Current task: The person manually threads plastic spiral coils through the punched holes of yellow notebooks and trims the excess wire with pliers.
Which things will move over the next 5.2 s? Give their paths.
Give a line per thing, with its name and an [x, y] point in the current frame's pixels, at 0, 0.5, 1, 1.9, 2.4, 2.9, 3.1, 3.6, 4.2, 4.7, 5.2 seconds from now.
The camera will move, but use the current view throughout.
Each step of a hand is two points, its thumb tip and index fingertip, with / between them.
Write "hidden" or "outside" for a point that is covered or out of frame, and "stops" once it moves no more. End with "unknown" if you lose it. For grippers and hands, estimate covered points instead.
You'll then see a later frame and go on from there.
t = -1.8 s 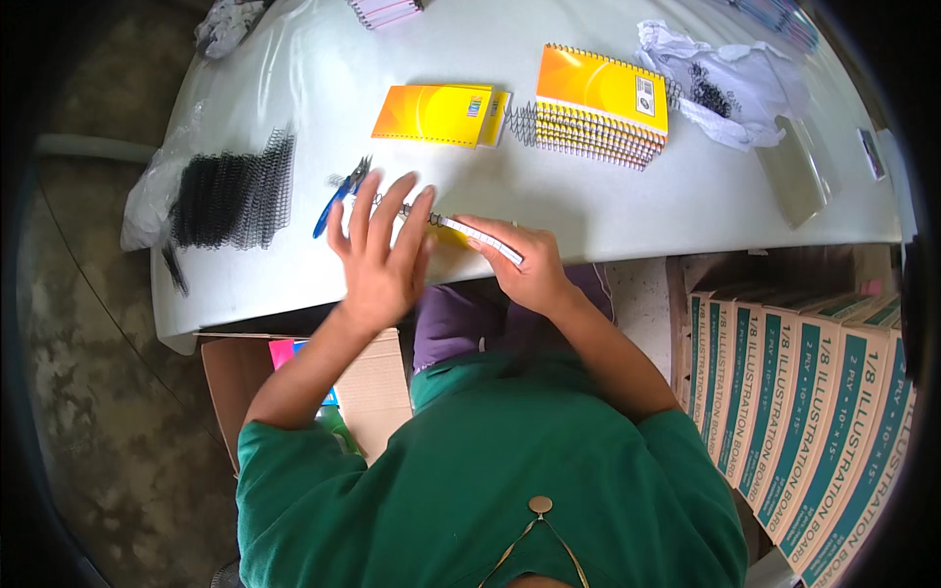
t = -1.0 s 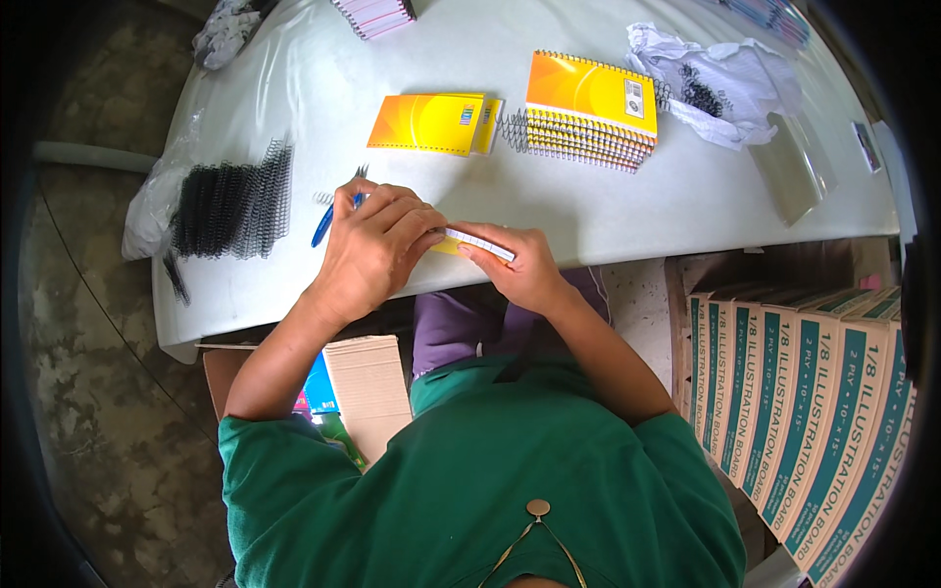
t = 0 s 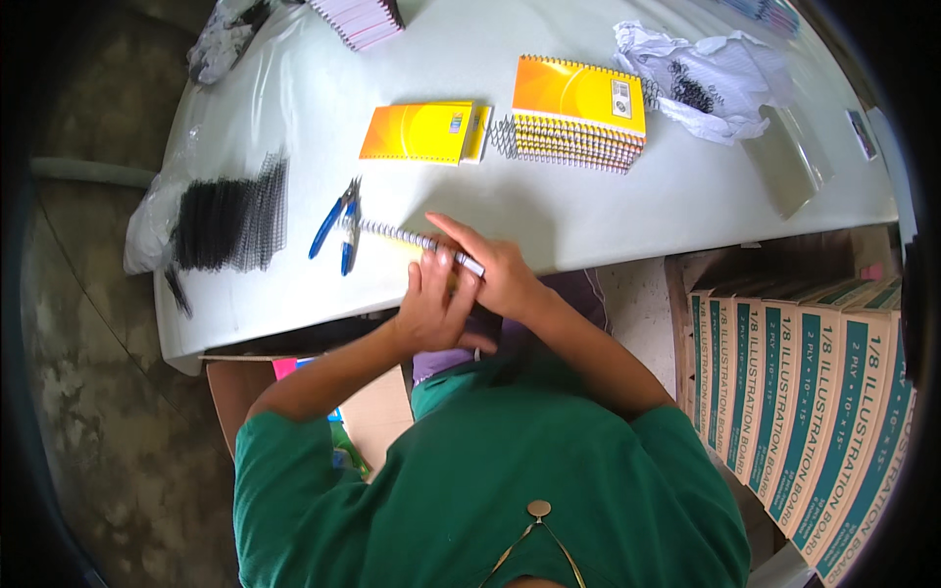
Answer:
yellow notebook: [422, 248] [431, 244] [437, 251] [518, 258] [586, 86] stops
yellow notebook: [416, 131] [416, 131] [416, 131] [416, 131] [416, 131] [415, 127] [443, 196] [472, 188] [480, 186] [478, 192] [466, 221]
black spiral coil: [403, 237] [409, 233] [422, 248] [516, 221] [593, 116] [574, 115] stops
black spiral coil: hidden hidden hidden hidden hidden hidden hidden [279, 209] [365, 194] [354, 186] [376, 178]
bunch of black spiral coils: [269, 210] [269, 210] [269, 210] [269, 210] [269, 210] [269, 210] [269, 210] [288, 196] [285, 211] stops
left hand: [493, 347]/[472, 264] [472, 267]/[474, 235] [466, 254]/[473, 237] [558, 242]/[554, 208] [532, 90]/[514, 70] [443, 155]/[439, 120] [410, 188]/[430, 176] [295, 173]/[283, 178] [394, 176]/[393, 203] [391, 162]/[390, 182] [463, 263]/[420, 191]
right hand: [447, 260]/[433, 212] [450, 258]/[472, 168] [452, 252]/[472, 170] [525, 239]/[544, 138] [644, 118]/[663, 86] [622, 198]/[669, 150] [476, 272]/[464, 227] [496, 201]/[480, 174] [503, 194]/[488, 171] [499, 198]/[484, 178] [492, 233]/[477, 206]

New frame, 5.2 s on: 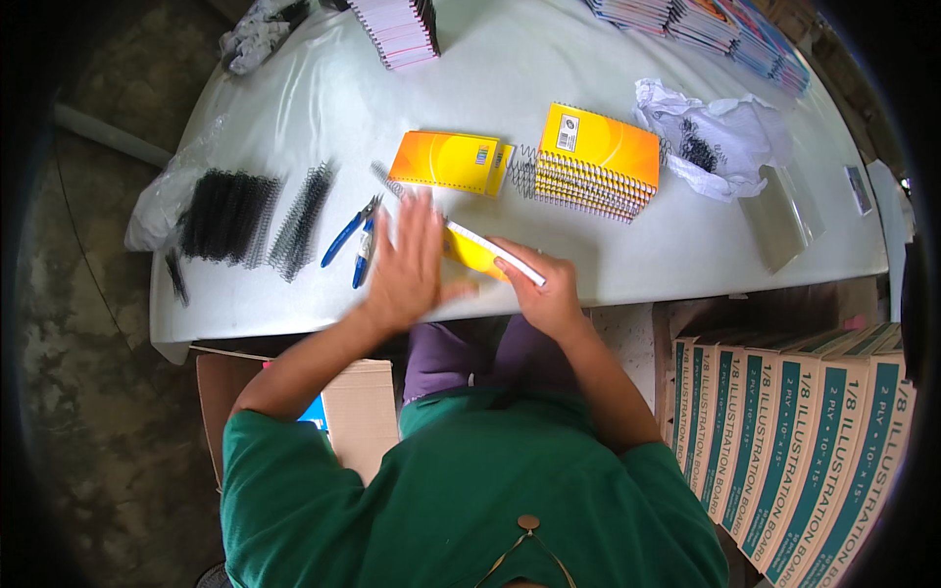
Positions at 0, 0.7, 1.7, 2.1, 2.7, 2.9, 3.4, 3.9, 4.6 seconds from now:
yellow notebook: [484, 254] [477, 305] [461, 271] [456, 273] [487, 270] [572, 156] [601, 137] stops
yellow notebook: [444, 160] [444, 160] [444, 160] [444, 160] [444, 160] [444, 160] [444, 160] [435, 196] [482, 237]
black spiral coil: [412, 201] [397, 270] [434, 256] [447, 266] [479, 254] [600, 106] [619, 116] stops
left hand: [473, 293]/[444, 220] [476, 375]/[460, 297] [496, 299]/[499, 257] [481, 294]/[489, 266] [505, 269]/[513, 219] [564, 188]/[539, 147] [554, 125]/[540, 127] [434, 210]/[431, 197] [326, 180]/[330, 173]
right hand: [504, 268]/[494, 241] [493, 304]/[473, 283] [469, 287]/[488, 225] [463, 283]/[486, 218] [492, 275]/[512, 218] [643, 209]/[644, 164] [644, 165]/[649, 153] [514, 267]/[558, 205] [502, 251]/[490, 226]

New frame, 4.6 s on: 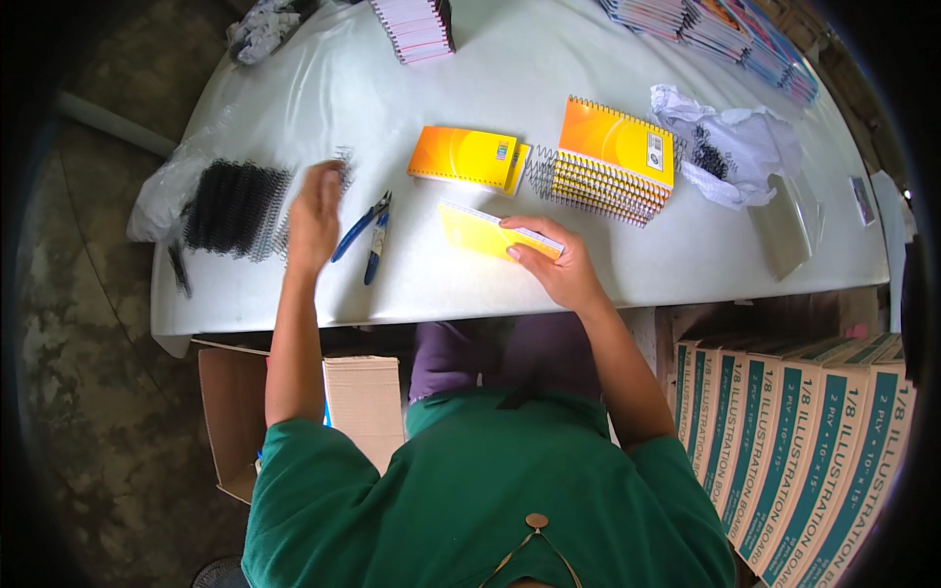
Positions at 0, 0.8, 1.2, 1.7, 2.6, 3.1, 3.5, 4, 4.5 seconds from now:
yellow notebook: [497, 237] [499, 240] [496, 242] [474, 292] [471, 298] [477, 294] [468, 290] [459, 263] [469, 258]
black spiral coil: [318, 198] [392, 215] [394, 215] [377, 251] [402, 263] [416, 260] [438, 267] [446, 248] [455, 249]
left hand: [336, 174]/[340, 168] [437, 222]/[440, 212] [434, 241]/[441, 207] [467, 292]/[395, 219] [488, 292]/[383, 210] [490, 368]/[466, 285] [485, 273]/[364, 171] [499, 377]/[493, 291] [508, 287]/[518, 252]
right hand: [515, 251]/[503, 225] [516, 251]/[503, 227] [513, 254]/[502, 226] [497, 303]/[478, 275] [485, 309]/[464, 284] [488, 289]/[473, 259] [471, 303]/[462, 272] [479, 283]/[471, 247] [484, 278]/[511, 205]

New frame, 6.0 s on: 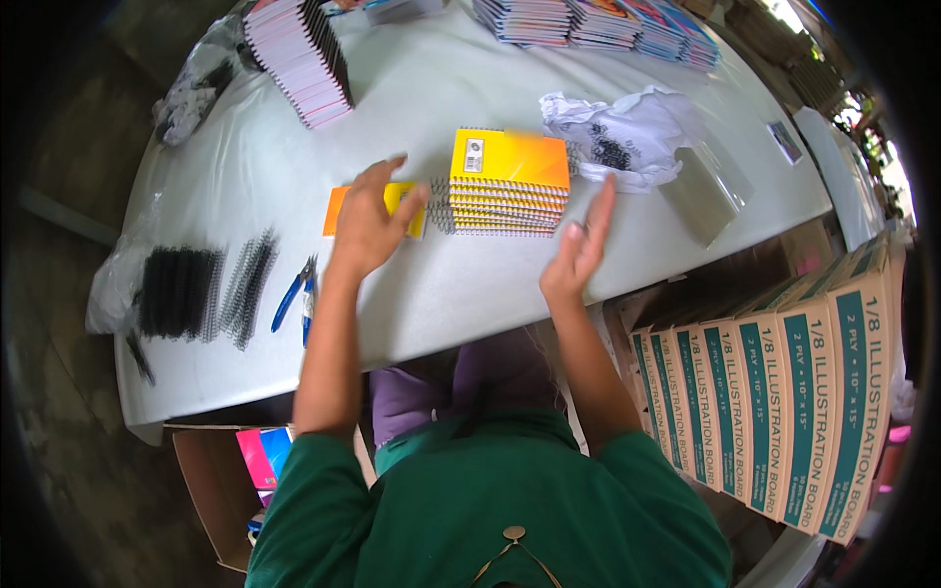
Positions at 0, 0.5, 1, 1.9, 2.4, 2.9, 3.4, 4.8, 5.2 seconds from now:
yellow notebook: [368, 210] [416, 286] [425, 273] [416, 276] [407, 324] [409, 342] [405, 335] [392, 320] [480, 179]
black spiral coil: hidden hidden [225, 285] [318, 279] [330, 297] [331, 323] [360, 313] [391, 321] [513, 137]
left hand: [414, 188]/[399, 162] [316, 261]/[325, 246] [226, 254]/[224, 250] [358, 292]/[359, 264] [378, 327]/[306, 279] [429, 407]/[386, 343] [438, 375]/[386, 307] [431, 332]/[425, 314] [476, 221]/[417, 173]
right hand: [576, 221]/[610, 184] [430, 309]/[420, 282] [437, 281]/[423, 263] [432, 282]/[414, 261] [424, 334]/[403, 310] [424, 337]/[399, 317] [412, 348]/[396, 293] [410, 325]/[408, 259] [538, 221]/[558, 178]

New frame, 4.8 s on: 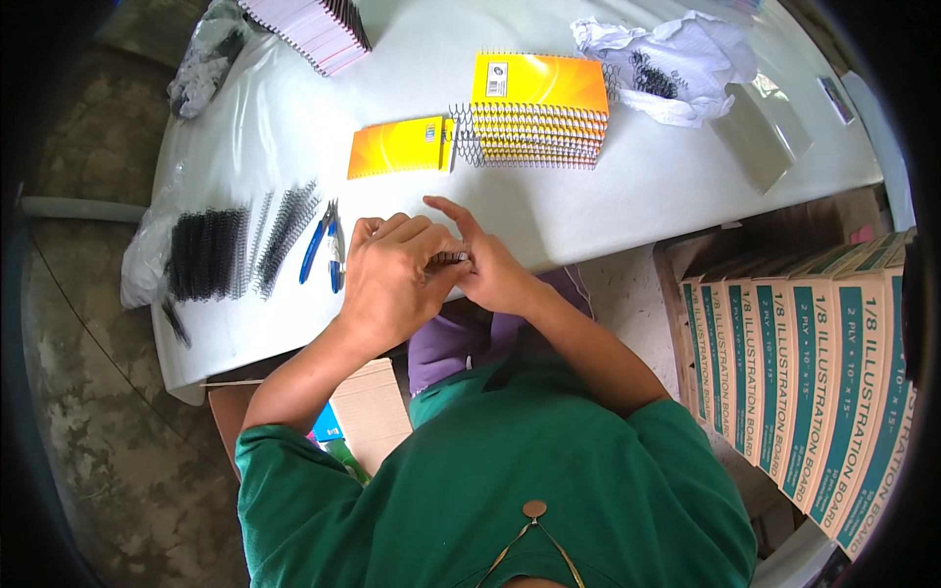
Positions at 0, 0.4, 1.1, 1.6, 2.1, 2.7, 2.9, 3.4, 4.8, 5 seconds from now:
yellow notebook: [419, 262] [500, 98] [536, 80] stops
yellow notebook: [396, 147] [396, 147] [396, 147] [415, 172] [457, 215] [456, 203] [456, 212] [457, 206] [455, 217] [448, 234]
black spiral coil: [409, 262] [531, 48] [539, 53] stops
black spiral coil: hidden hidden hidden hidden hidden hidden [297, 244] [351, 224] [351, 213] [359, 226]
left hand: [460, 273]/[452, 254] [499, 146]/[429, 99] [462, 84]/[444, 78] [391, 187]/[395, 181] [420, 228]/[420, 197] [265, 205]/[259, 211] [300, 215]/[294, 219] [370, 217]/[371, 231] [396, 212]/[386, 196] [405, 250]/[395, 201]
right hand: [440, 266]/[434, 195] [571, 144]/[594, 97] [604, 102]/[616, 85] [459, 278]/[445, 233] [469, 218]/[461, 195] [476, 211]/[454, 185] [476, 222]/[456, 204] [478, 214]/[461, 191] [475, 223]/[458, 200] [471, 242]/[454, 217]

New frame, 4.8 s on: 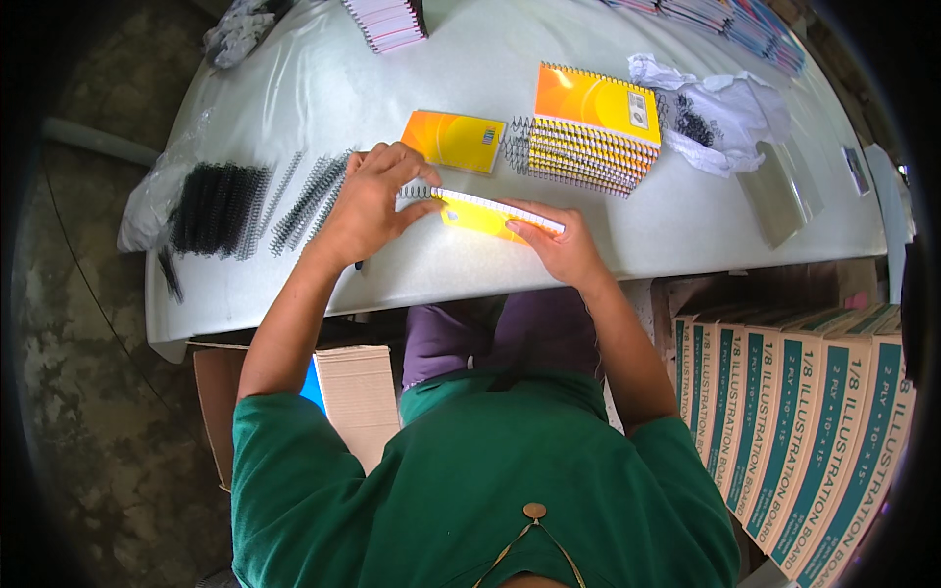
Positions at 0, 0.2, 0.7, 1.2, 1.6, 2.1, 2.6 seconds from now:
yellow notebook: [496, 218] [487, 233] [451, 270] [457, 284] [450, 285] [456, 287] [444, 256]
black spiral coil: [391, 193] [393, 207] [372, 239] [385, 260] [400, 268] [411, 269] [421, 250]
left hand: [437, 201]/[429, 183] [436, 241]/[434, 190] [463, 317]/[414, 243] [458, 313]/[401, 237] [479, 324]/[440, 247] [502, 327]/[467, 248] [475, 276]/[486, 252]
right hand: [510, 227]/[498, 201] [504, 245]/[492, 218] [471, 279]/[455, 253] [480, 295]/[457, 275] [468, 286]/[447, 259] [451, 286]/[448, 228] [455, 270]/[476, 192]

